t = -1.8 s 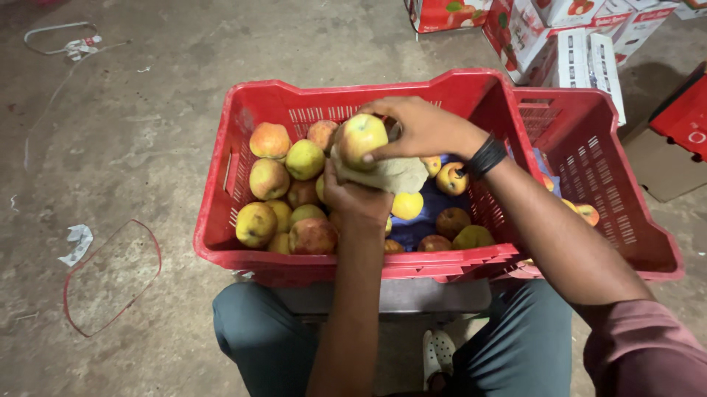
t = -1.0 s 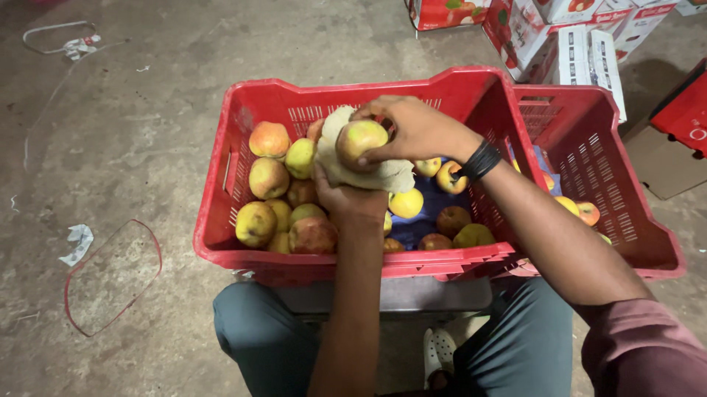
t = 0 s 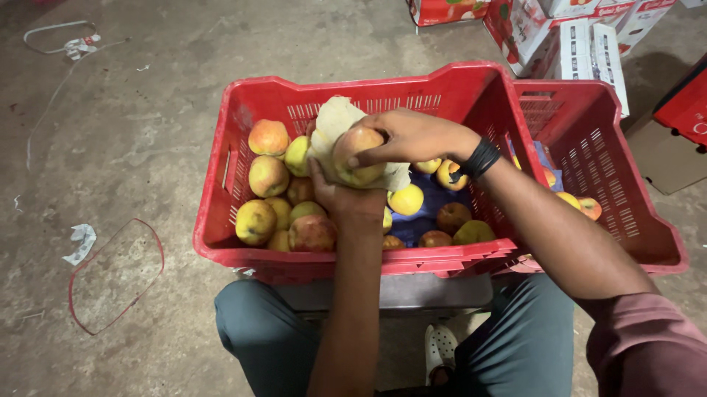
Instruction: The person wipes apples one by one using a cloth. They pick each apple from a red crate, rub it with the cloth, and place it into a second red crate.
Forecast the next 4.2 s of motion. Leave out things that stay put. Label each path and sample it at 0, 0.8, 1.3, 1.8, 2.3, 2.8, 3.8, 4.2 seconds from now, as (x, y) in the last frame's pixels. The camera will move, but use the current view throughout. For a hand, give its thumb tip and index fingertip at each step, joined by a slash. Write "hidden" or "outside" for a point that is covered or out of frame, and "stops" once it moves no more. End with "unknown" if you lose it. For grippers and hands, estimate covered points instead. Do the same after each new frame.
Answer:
cream wiping cloth: (348, 143) (347, 140) (342, 146) (347, 160) (367, 156) (359, 145) (365, 157) (364, 146)
red-blushed green apple: (359, 156) (356, 155) (360, 150) (356, 140) (360, 153) (374, 153) (364, 152) (365, 163)
left hand: (308, 159)/(326, 122) (305, 162)/(334, 127) (304, 162)/(329, 125) (310, 155)/(325, 118) (323, 153)/(348, 120) (318, 160)/(349, 127) (320, 157)/(346, 126) (321, 157)/(356, 128)
right hand: (355, 166)/(354, 141) (341, 158)/(339, 129) (357, 157)/(349, 130) (351, 167)/(347, 120) (345, 133)/(362, 130) (367, 154)/(366, 140) (359, 164)/(348, 133) (349, 148)/(357, 139)

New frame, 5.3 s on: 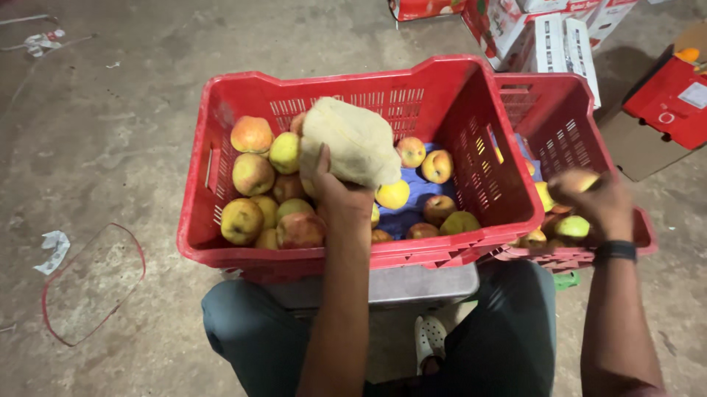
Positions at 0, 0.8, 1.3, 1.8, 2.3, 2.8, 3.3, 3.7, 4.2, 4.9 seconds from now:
cream wiping cloth: (349, 142) (328, 133) (338, 143) (360, 180) (362, 153) (366, 158) (360, 154) (355, 150) (349, 146) (353, 161)
yellow apple: (392, 193) (391, 194) (405, 169) (352, 160) (362, 152) (359, 152) (352, 149) (344, 149) (349, 155) (350, 168)
left hand: (327, 151)/(332, 135) (292, 149)/(310, 124) (299, 155)/(318, 131) (315, 160)/(334, 134) (327, 141)/(356, 117) (329, 132)/(356, 111) unknown
right hand: (560, 191)/(576, 186) (406, 195)/(393, 178) (412, 179)/(385, 157) (376, 153)/(346, 126) (360, 147)/(353, 136) (359, 152)/(353, 131) (363, 166)/(344, 128) (364, 160)/(344, 123) (358, 151)/(354, 145) (346, 156)/(345, 158)

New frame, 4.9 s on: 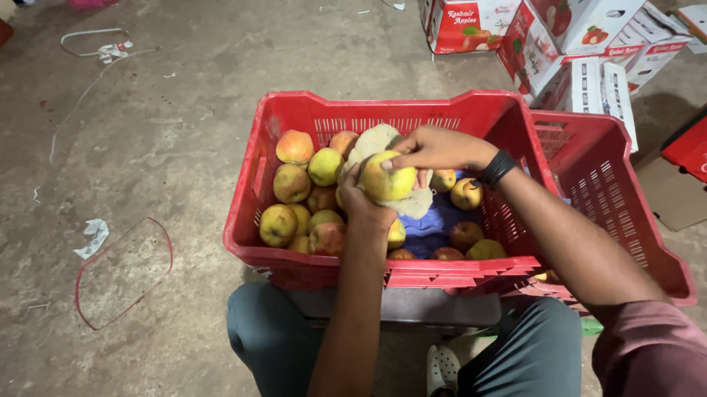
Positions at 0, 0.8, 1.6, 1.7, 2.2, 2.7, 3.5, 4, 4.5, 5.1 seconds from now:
cream wiping cloth: (388, 172) (385, 174) (386, 178) (379, 179) (380, 174) (378, 165) (378, 161) (385, 175) (378, 180) (376, 171)
yellow apple: (389, 176) (388, 175) (383, 164) (385, 162) (381, 168) (382, 177) (376, 167) (383, 161) (383, 161) (378, 144)
left hand: (356, 162)/(381, 145) (348, 169)/(378, 146) (345, 169)/(369, 139) (343, 170)/(364, 143) (347, 167)/(370, 140) (343, 167)/(366, 145) (342, 161)/(365, 140) (343, 164)/(366, 141) (336, 169)/(355, 142) (333, 162)/(342, 137)
right hand: (386, 165)/(383, 168) (386, 165)/(383, 157) (381, 158)/(380, 141) (388, 181)/(369, 142) (378, 147)/(376, 136) (372, 179)/(361, 165) (379, 152)/(380, 155) (385, 168)/(376, 147) (393, 184)/(371, 138) (390, 171)/(379, 119)

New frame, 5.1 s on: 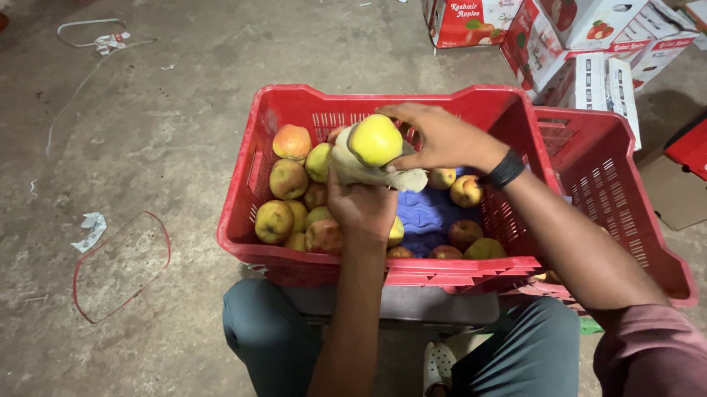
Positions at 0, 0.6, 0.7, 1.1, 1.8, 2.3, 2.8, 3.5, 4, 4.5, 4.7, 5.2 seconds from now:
cream wiping cloth: (373, 168) (370, 155) (368, 164) (367, 150) (376, 147) (376, 174) (374, 169) (373, 176) (363, 175) (374, 175) (369, 175) (370, 169)
yellow apple: (376, 140) (371, 165) (376, 148) (387, 174) (374, 174) (381, 150) (367, 155) (374, 163) (380, 165) (371, 150) (376, 155) (377, 154)
left hand: (329, 159)/(339, 133) (325, 162)/(354, 133) (323, 165)/(347, 134) (326, 169)/(347, 140) (329, 160)/(363, 136) (328, 168)/(350, 138) (322, 163)/(353, 132) (317, 181)/(348, 142) (320, 179)/(343, 146) (322, 173)/(348, 140) (319, 175)/(344, 141) (319, 169)/(342, 136)
right hand: (388, 168)/(377, 114) (390, 150)/(362, 132) (395, 126)/(377, 106) (394, 190)/(359, 151) (375, 183)/(361, 159) (382, 175)/(369, 126) (379, 151)/(360, 127) (389, 156)/(367, 130) (389, 191)/(365, 143) (382, 149)/(368, 123) (377, 172)/(363, 130) (396, 166)/(365, 128)

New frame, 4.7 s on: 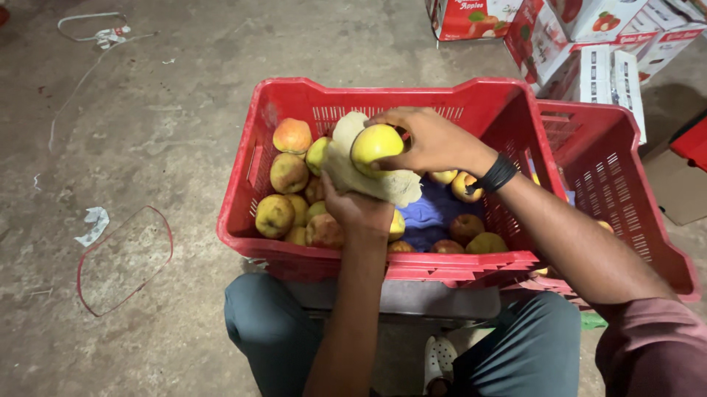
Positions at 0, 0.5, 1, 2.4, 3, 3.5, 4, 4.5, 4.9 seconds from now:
cream wiping cloth: (370, 171) (371, 164) (360, 141) (368, 156) (351, 158) (355, 162) (359, 162) (365, 174) (362, 175)
yellow apple: (377, 150) (377, 149) (383, 186) hidden hidden hidden hidden hidden hidden
red and yellow apple: (395, 225) (395, 225) (395, 225) (395, 225) (395, 225) (391, 177) (386, 114) (349, 156) (354, 161)
left hand: (320, 170)/(344, 137) (319, 165)/(343, 131) (320, 171)/(349, 140) (317, 171)/(340, 141) (304, 181)/(321, 151) (308, 184)/(324, 154) (316, 174)/(335, 148) (324, 175)/(345, 148) (328, 171)/(347, 147)
right hand: (377, 167)/(364, 125) (396, 162)/(366, 124) (403, 207)/(362, 168) (564, 134)/(576, 121) (400, 224)/(383, 190) (386, 234)/(365, 205) (389, 131)/(405, 101) (382, 150)/(373, 102) (380, 179)/(365, 140)

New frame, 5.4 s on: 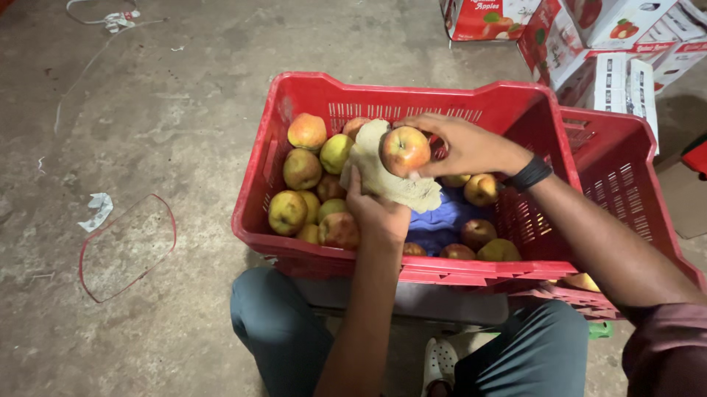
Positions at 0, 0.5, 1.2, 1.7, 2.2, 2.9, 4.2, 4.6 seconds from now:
cream wiping cloth: (387, 176) (389, 178) (381, 171) (380, 174) (384, 181) (401, 176) (392, 177) (404, 186)
red and yellow apple: (404, 152) (399, 164) (413, 156) (402, 157) (396, 169) (406, 139) (405, 173) (408, 172)
left hand: (350, 167)/(369, 142) (354, 167)/(377, 146) (352, 164)/(371, 142) (351, 168)/(371, 144) (346, 171)/(368, 144) (355, 165)/(370, 149) (356, 168)/(377, 142) (361, 166)/(387, 141)
right hand: (411, 177)/(394, 129) (412, 131)/(412, 142) (416, 144)/(395, 138) (401, 178)/(384, 139) (402, 196)/(380, 147) (400, 166)/(395, 111) (417, 195)/(388, 151) (412, 179)/(391, 149)

